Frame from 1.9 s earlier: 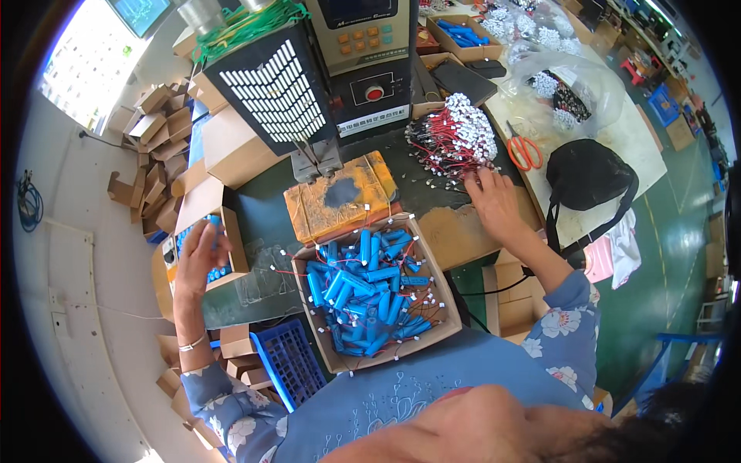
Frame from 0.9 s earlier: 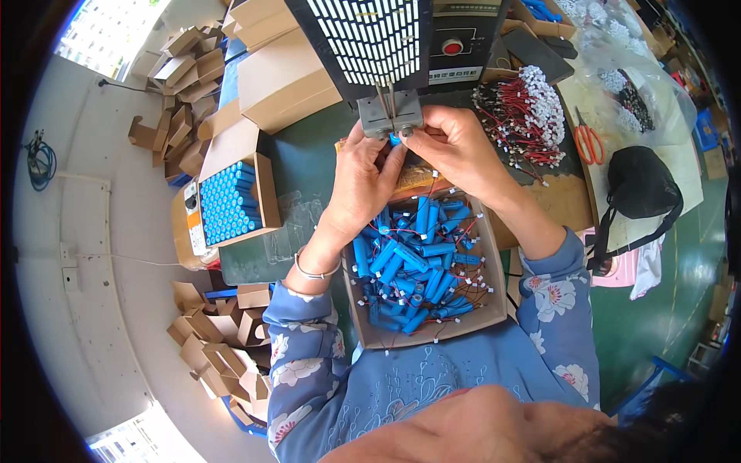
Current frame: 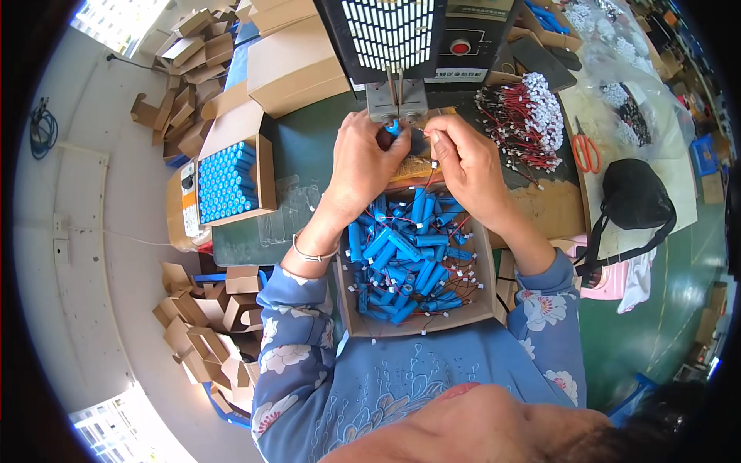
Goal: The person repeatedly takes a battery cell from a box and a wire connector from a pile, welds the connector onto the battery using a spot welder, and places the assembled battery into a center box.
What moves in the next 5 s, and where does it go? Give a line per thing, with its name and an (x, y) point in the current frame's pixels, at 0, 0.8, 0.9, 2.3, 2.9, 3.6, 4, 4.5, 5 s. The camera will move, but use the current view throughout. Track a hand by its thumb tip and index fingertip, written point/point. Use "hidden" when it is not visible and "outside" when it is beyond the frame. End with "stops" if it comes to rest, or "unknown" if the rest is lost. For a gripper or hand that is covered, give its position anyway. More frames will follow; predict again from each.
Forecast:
blue battery cell: hidden hidden hidden (248, 169) (396, 128) (393, 129) (400, 129) (402, 128) (394, 130)
red and black wire connector: (432, 150) (416, 143) (418, 142) hidden hidden hidden hidden hidden hidden
left hand: (406, 133)/(395, 133) (400, 138)/(400, 120) (401, 138)/(400, 120) (272, 156)/(271, 143) (405, 139)/(398, 133) (397, 137)/(394, 135) (404, 142)/(393, 145) (406, 141)/(404, 132) (402, 140)/(397, 135)
right hand: (433, 136)/(433, 132) (401, 127)/(400, 129) (403, 126)/(402, 127) (521, 169)/(526, 166) (414, 131)/(417, 134) (434, 138)/(432, 121) (429, 140)/(438, 135) (414, 129)/(417, 139) (406, 130)/(408, 136)

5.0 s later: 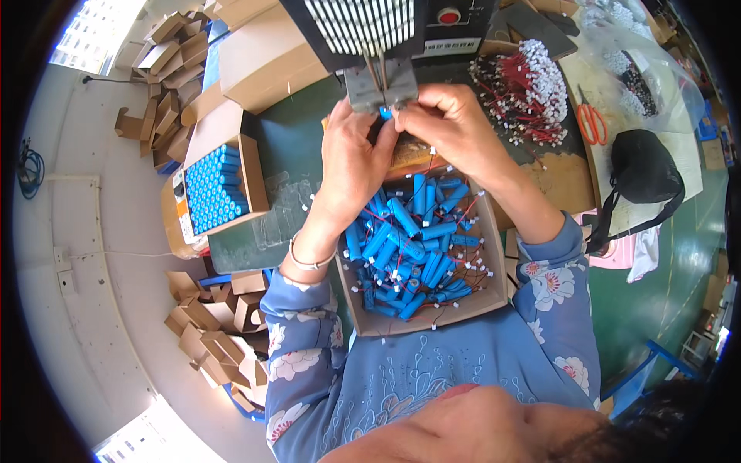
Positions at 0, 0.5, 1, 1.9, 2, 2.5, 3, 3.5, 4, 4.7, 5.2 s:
blue battery cell: hidden hidden hidden (393, 114) (392, 112) (385, 114) (375, 115) (392, 113) (387, 110) hidden hidden
red and black wire connector: hidden hidden hidden (426, 132) (425, 131) (426, 134) (427, 128) (428, 133) (417, 120) hidden hidden
left hand: (394, 124)/(388, 118) (239, 188)/(236, 188) (239, 194)/(237, 194) (396, 127)/(391, 124) (398, 124)/(398, 113) (386, 126)/(385, 121) (390, 117)/(382, 112) (399, 124)/(399, 109) (397, 119)/(396, 103) (233, 189)/(232, 185) (237, 185)/(234, 182)
right hand: (397, 113)/(401, 119) (535, 146)/(539, 143) (526, 157)/(524, 145) (408, 112)/(409, 116) (400, 109)/(404, 113) (412, 119)/(412, 112) (431, 117)/(426, 108) (406, 107)/(411, 113) (399, 104)/(399, 102) (515, 135)/(515, 122) (514, 144)/(513, 138)

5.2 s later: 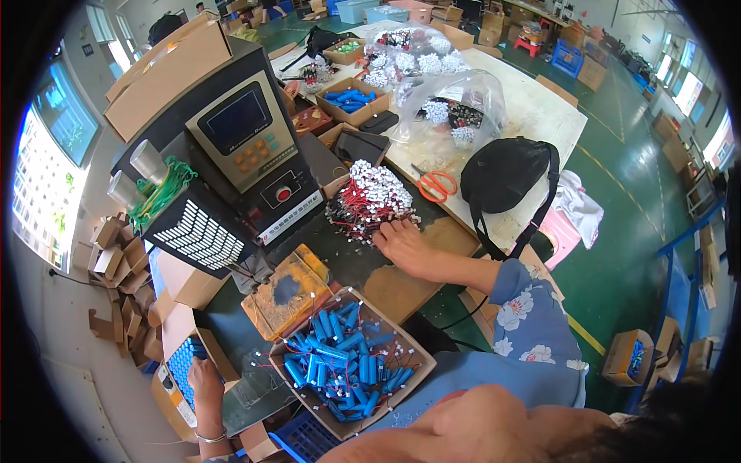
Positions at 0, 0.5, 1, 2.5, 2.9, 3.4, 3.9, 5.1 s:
blue battery cell: hidden (218, 333) (259, 300) (276, 290) (276, 279) (265, 287) (274, 284) (277, 280)
red and black wire connector: hidden (357, 216) (397, 224) (301, 283) (312, 278) (306, 284) (303, 291) (300, 285)
left hand: (212, 370)/(208, 368) (229, 342)/(220, 328) (266, 305)/(262, 299) (278, 287)/(273, 284) (285, 281)/(279, 284) (275, 285)/(269, 277) (283, 283)/(276, 284) (284, 283)/(279, 287)
right hand: (387, 246)/(384, 243) (368, 229)/(363, 224) (410, 216)/(406, 209) (316, 286)/(297, 275) (313, 268)/(307, 267) (309, 269)/(296, 278) (299, 287)/(311, 284) (278, 278)/(286, 285)

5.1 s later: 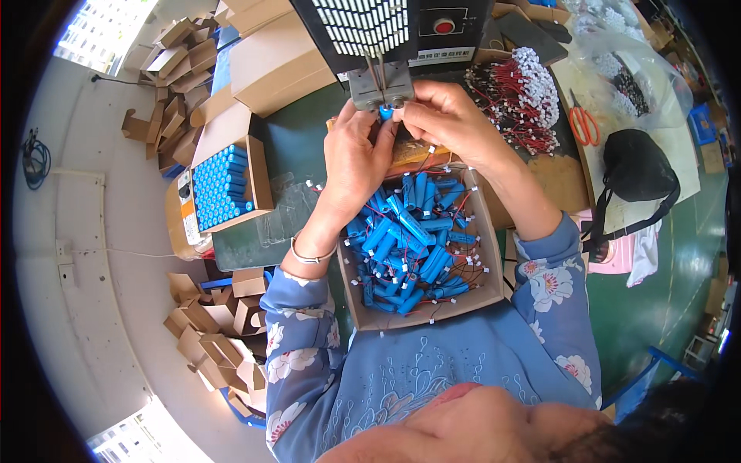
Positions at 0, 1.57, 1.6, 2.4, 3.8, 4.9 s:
blue battery cell: hidden (263, 165) (270, 160) (387, 119) stops
left hand: (392, 121)/(383, 122) (263, 161)/(268, 149) (271, 156)/(277, 142) (393, 125)/(382, 124) (395, 122)/(378, 132) (388, 129)/(386, 126)
right hand: (398, 111)/(401, 125) (524, 157)/(525, 145) (525, 158)/(527, 145) (419, 122)/(414, 126) (429, 119)/(429, 118) (389, 113)/(395, 120)

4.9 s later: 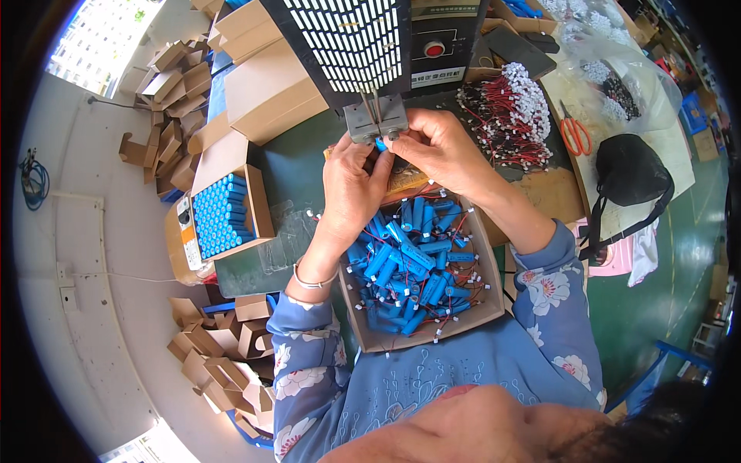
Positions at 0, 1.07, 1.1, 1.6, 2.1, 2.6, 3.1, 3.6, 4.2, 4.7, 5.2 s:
blue battery cell: hidden hidden hidden (280, 174) (367, 149) (384, 142) (379, 143) (379, 147) (384, 143) (382, 141) (376, 145)
red and black wire connector: hidden hidden hidden (487, 136) (526, 149) (434, 168) (409, 160) (441, 143) (418, 163) (413, 159) (412, 165)
left hand: (388, 155)/(385, 151) (265, 183)/(261, 184) (264, 185)/(260, 186) (287, 175)/(284, 164) (375, 159)/(371, 143) (392, 153)/(388, 141) (386, 151)/(378, 153) (383, 150)/(368, 149) (391, 150)/(384, 145) (387, 152)/(381, 152) (385, 152)/(377, 150)
right hand: (389, 140)/(395, 146) (508, 170)/(508, 158) (509, 169)/(508, 159) (509, 161)/(508, 148) (521, 174)/(522, 161) (439, 162)/(440, 161) (389, 140)/(392, 142) (443, 133)/(437, 133) (407, 146)/(406, 154) (393, 142)/(393, 152) (387, 142)/(386, 153)

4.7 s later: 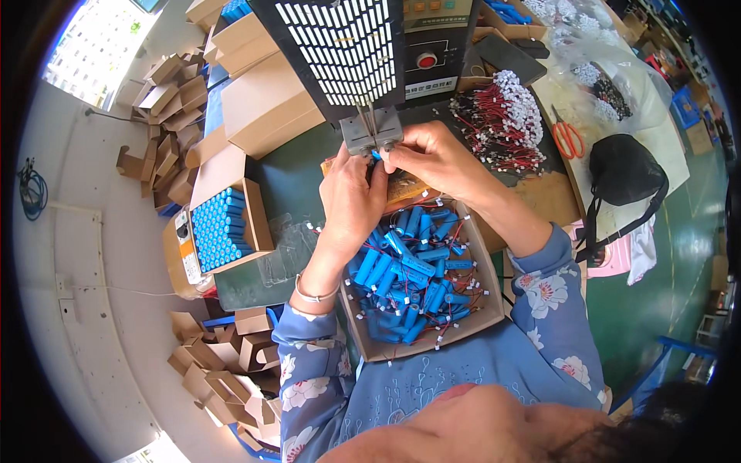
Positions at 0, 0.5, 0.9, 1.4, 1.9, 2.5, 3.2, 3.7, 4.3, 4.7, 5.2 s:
blue battery cell: hidden hidden hidden hidden (237, 209) (327, 167) (374, 157) (374, 155) (383, 155) (372, 159) hidden
red and black wire connector: hidden hidden hidden hidden (502, 157) (474, 153) (406, 174) (432, 180) (414, 174) (400, 166) hidden
left hand: (381, 165)/(375, 165) (379, 166)/(372, 164) (277, 201)/(275, 191) (234, 199)/(230, 194) (227, 199)/(244, 202) (336, 179)/(333, 167) (382, 166)/(378, 165) (375, 163)/(366, 156) (389, 166)/(386, 158) (382, 169)/(379, 157) (242, 223)/(242, 214)
right hand: (387, 156)/(387, 166) (381, 156)/(380, 167) (466, 210)/(456, 200) (501, 184)/(499, 174) (510, 184)/(508, 173) (473, 176)/(475, 159) (385, 156)/(390, 163) (437, 160)/(431, 150) (391, 153)/(397, 155) (380, 154)/(384, 157) (516, 180)/(517, 168)

